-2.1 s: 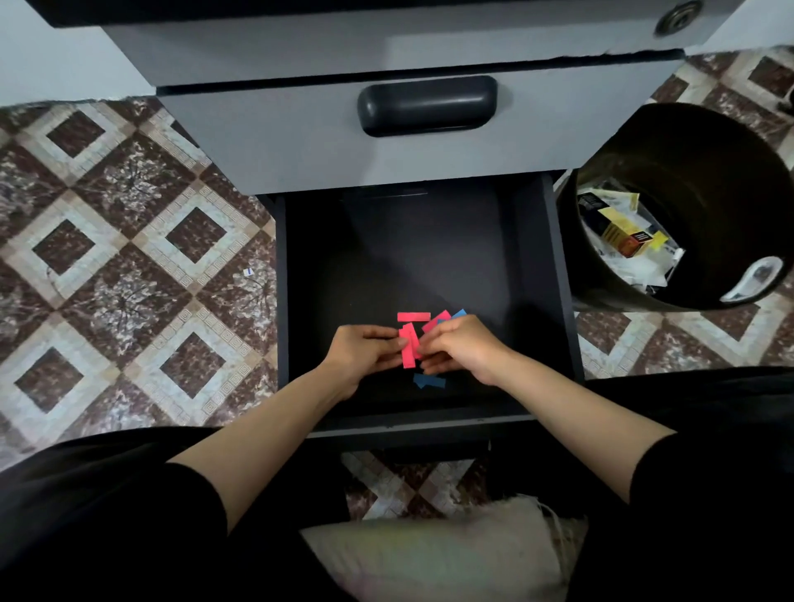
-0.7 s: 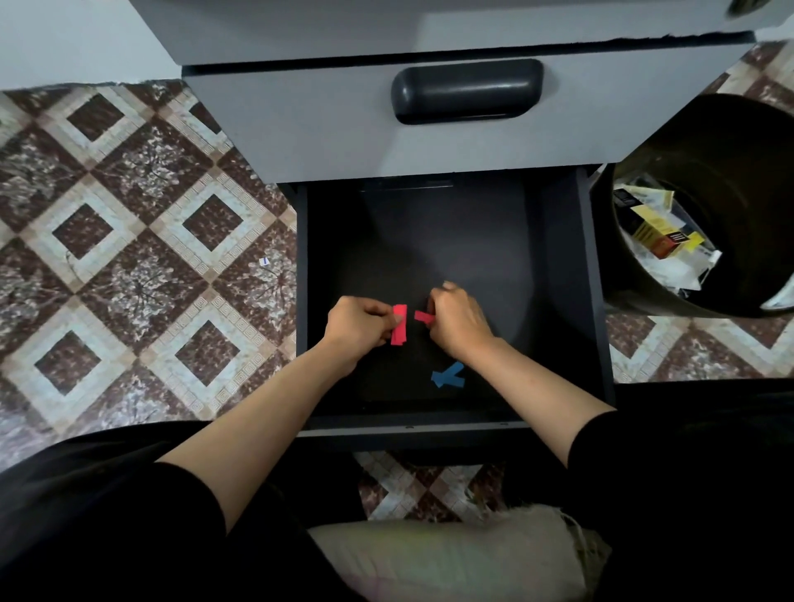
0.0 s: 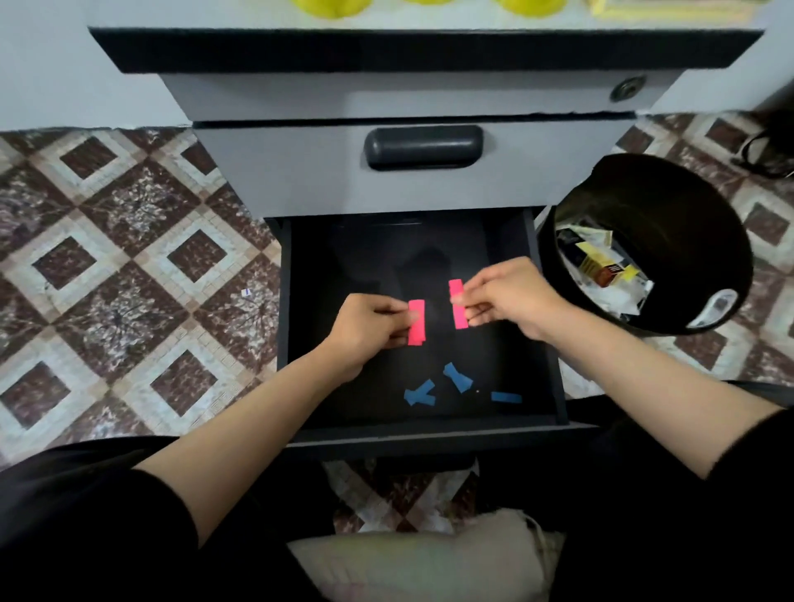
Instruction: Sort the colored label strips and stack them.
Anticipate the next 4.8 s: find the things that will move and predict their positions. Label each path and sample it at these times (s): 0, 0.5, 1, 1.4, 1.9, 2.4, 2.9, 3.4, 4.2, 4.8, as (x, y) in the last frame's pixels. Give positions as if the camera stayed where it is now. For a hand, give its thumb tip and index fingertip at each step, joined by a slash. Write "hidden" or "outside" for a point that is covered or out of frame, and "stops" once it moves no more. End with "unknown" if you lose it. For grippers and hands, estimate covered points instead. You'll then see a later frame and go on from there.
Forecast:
pink label strips: (417, 321) (441, 307) (435, 293) (439, 294) (432, 303) (429, 301) (419, 298) (427, 302) (478, 229) (559, 109)
left hand: (416, 314)/(419, 315) (442, 294)/(449, 286) (433, 284)/(430, 280) (427, 281)/(436, 277) (414, 316)/(432, 279) (421, 308)/(427, 300) (420, 289)/(421, 286) (429, 290)/(426, 289) (499, 231)/(479, 212) (627, 98)/(616, 69)
right hand: (453, 307)/(459, 301) (444, 306)/(439, 303) (434, 284)/(426, 286) (439, 300)/(429, 285) (439, 305)/(442, 271) (428, 302)/(424, 294) (434, 309)/(445, 295) (435, 294)/(428, 288) (512, 231)/(495, 214) (658, 77)/(627, 42)

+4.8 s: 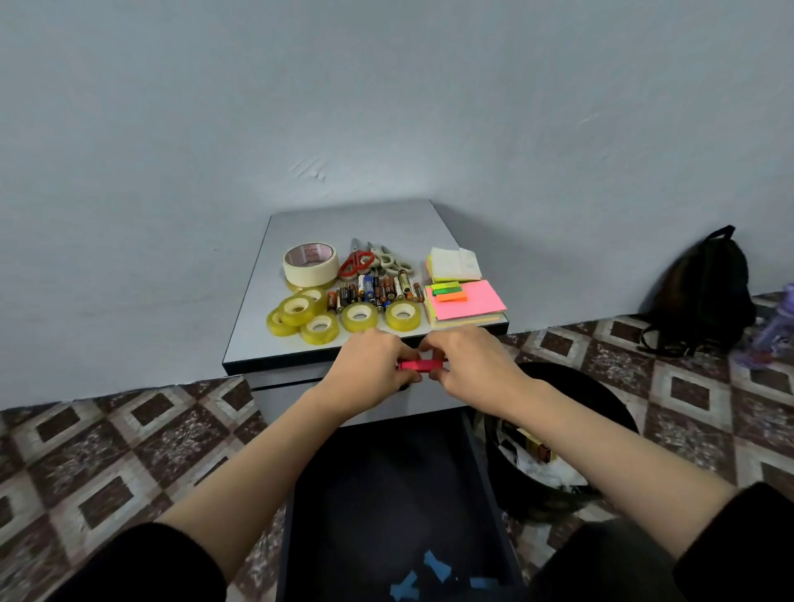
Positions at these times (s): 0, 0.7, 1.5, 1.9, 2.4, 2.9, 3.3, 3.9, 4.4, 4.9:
pink label strips: (421, 365) (460, 299) stops
blue label strips: (404, 587) (404, 587) (404, 587) (404, 587) (404, 587) (409, 583) (436, 563) (431, 564) (425, 562) (401, 495)
left hand: (425, 368)/(425, 355) (420, 343)/(412, 309) (411, 360)/(406, 330) (395, 436)/(395, 436) (392, 574)/(389, 565) (402, 586)/(398, 559) (403, 580)/(404, 578) (399, 584)/(399, 582) (395, 581)/(398, 579) (397, 512)/(391, 510)
right hand: (430, 361)/(422, 349) (472, 295)/(459, 283) (469, 295)/(460, 288) (435, 391)/(434, 393) (475, 546)/(470, 547) (472, 559)/(472, 565) (463, 554)/(461, 553) (429, 563)/(435, 541) (433, 561)/(428, 543) (409, 504)/(410, 492)

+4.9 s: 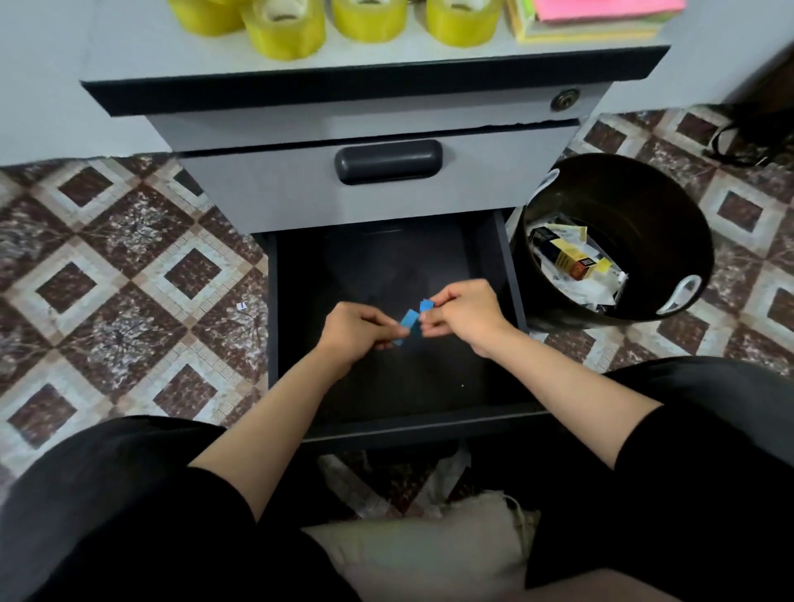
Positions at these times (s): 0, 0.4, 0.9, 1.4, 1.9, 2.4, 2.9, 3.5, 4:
blue label strips: (414, 317) (386, 284) (407, 301) (401, 279) (406, 282) (408, 292) (400, 287) (393, 274) (388, 289)
left hand: (408, 333)/(401, 332) (381, 293)/(379, 292) (406, 301)/(404, 302) (396, 285)/(398, 284) (407, 288)/(389, 265) (401, 311)/(417, 265) (396, 291)/(404, 274) (386, 282)/(390, 260) (388, 300)/(393, 277)
right hand: (424, 326)/(427, 314) (437, 302)/(434, 293) (411, 304)/(409, 296) (399, 280)/(396, 275) (403, 277)/(398, 271) (401, 287)/(414, 264) (392, 302)/(394, 286) (407, 290)/(410, 268) (396, 282)/(394, 271)

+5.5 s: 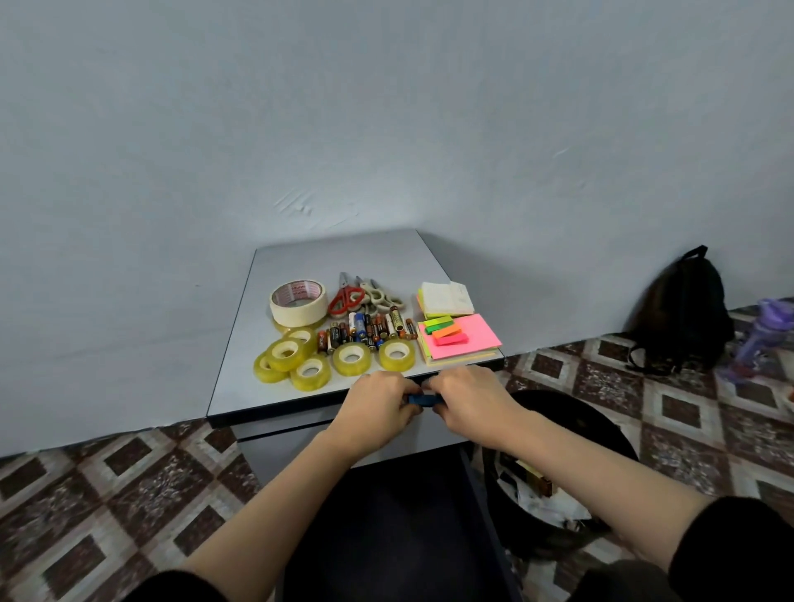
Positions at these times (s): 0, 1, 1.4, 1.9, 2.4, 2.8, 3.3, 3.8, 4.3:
blue label strips: (423, 400) (452, 346) stops
gray drawer with black interior: (387, 534) (387, 534) (387, 534) (387, 534) (387, 534) (392, 571) (393, 554) (380, 492) (376, 475)
left hand: (419, 399)/(424, 387) (384, 392)/(390, 383) (385, 393)/(390, 387) (390, 412)/(389, 413) outside outside outside (357, 524)/(371, 559) (347, 476)/(364, 500)
right hand: (433, 391)/(427, 385) (459, 341)/(452, 337) (454, 344)/(446, 328) (434, 373)/(443, 377) outside outside outside (408, 509)/(413, 543) (399, 473)/(397, 490)

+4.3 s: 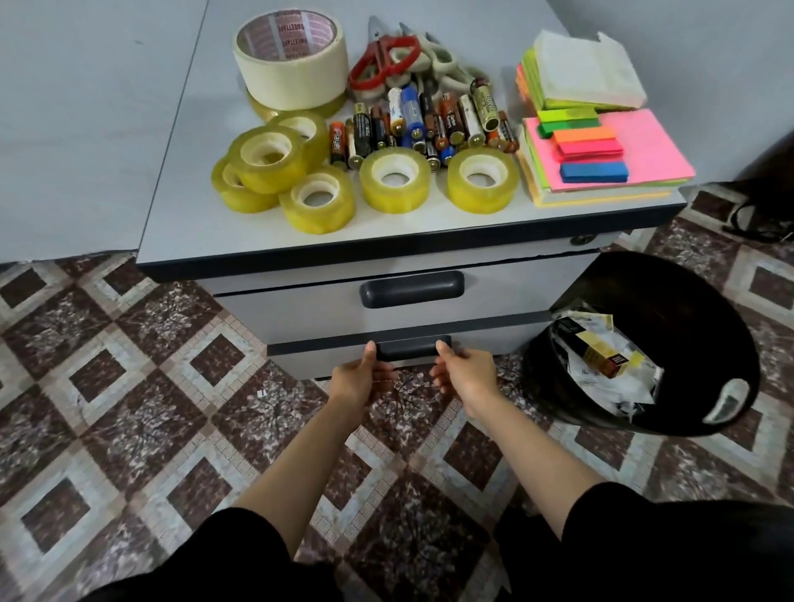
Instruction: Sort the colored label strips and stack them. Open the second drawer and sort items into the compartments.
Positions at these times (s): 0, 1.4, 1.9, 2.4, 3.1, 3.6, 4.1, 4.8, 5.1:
gray drawer with cardboard compartments: (412, 299) (412, 299) (412, 304) (422, 381) (425, 385) (428, 454) (429, 450) (414, 433) (414, 433)
left hand: (372, 342)/(393, 371) (370, 297)/(388, 313) (373, 291)/(390, 309) (383, 398)/(402, 420) (372, 423)/(331, 395) outside/(348, 536) outside/(343, 564) (247, 274)/(245, 223) (249, 292)/(237, 196)
right hand: (439, 344)/(435, 364) (440, 320)/(426, 341) (444, 277)/(442, 306) (466, 379)/(452, 419) (426, 422)/(448, 361) (445, 560)/(483, 544) (437, 557)/(462, 569) (425, 229)/(438, 243) (299, 174)/(329, 148)

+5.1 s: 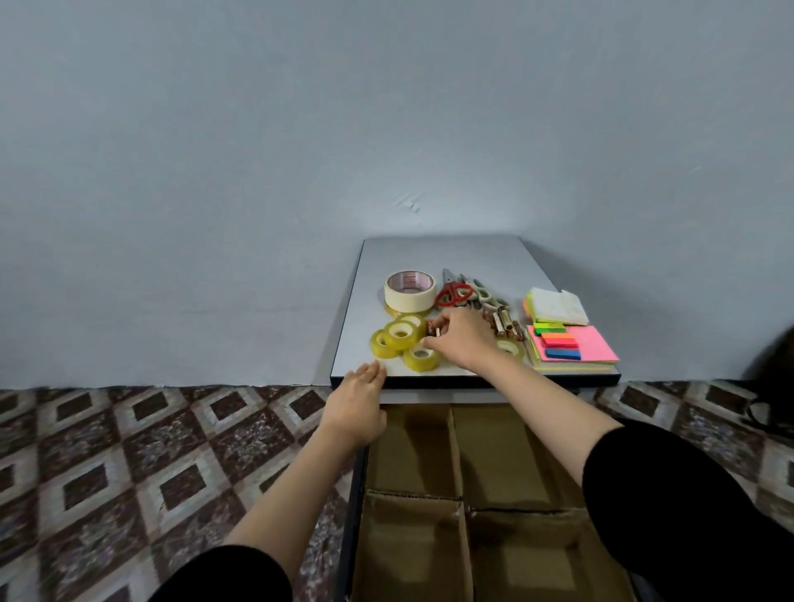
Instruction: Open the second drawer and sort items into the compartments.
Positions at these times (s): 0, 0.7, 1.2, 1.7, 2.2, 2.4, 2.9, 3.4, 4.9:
small yellowish tape roll: (399, 334) (403, 327) (471, 402) (543, 451) (557, 453) (536, 470) (537, 482) (538, 493) (538, 493)
small yellowish tape roll: (386, 345) (386, 345) (386, 345) (375, 348) (454, 453) (465, 467) (468, 467) (471, 460) (531, 437)
left hand: (382, 395)/(384, 348) (382, 402)/(382, 351) (376, 364)/(364, 341) (383, 353)/(365, 318) (467, 476)/(462, 422) (484, 484)/(471, 435) (486, 482)/(472, 433) (487, 476)/(476, 431) (522, 458)/(519, 435)
right hand: (419, 341)/(431, 331) (386, 334)/(414, 324) (459, 418)/(475, 388) (533, 464)/(542, 419) (544, 465)/(558, 433) (526, 485)/(539, 452) (546, 475)/(533, 473) (570, 449)/(578, 426) (585, 444)/(577, 437)

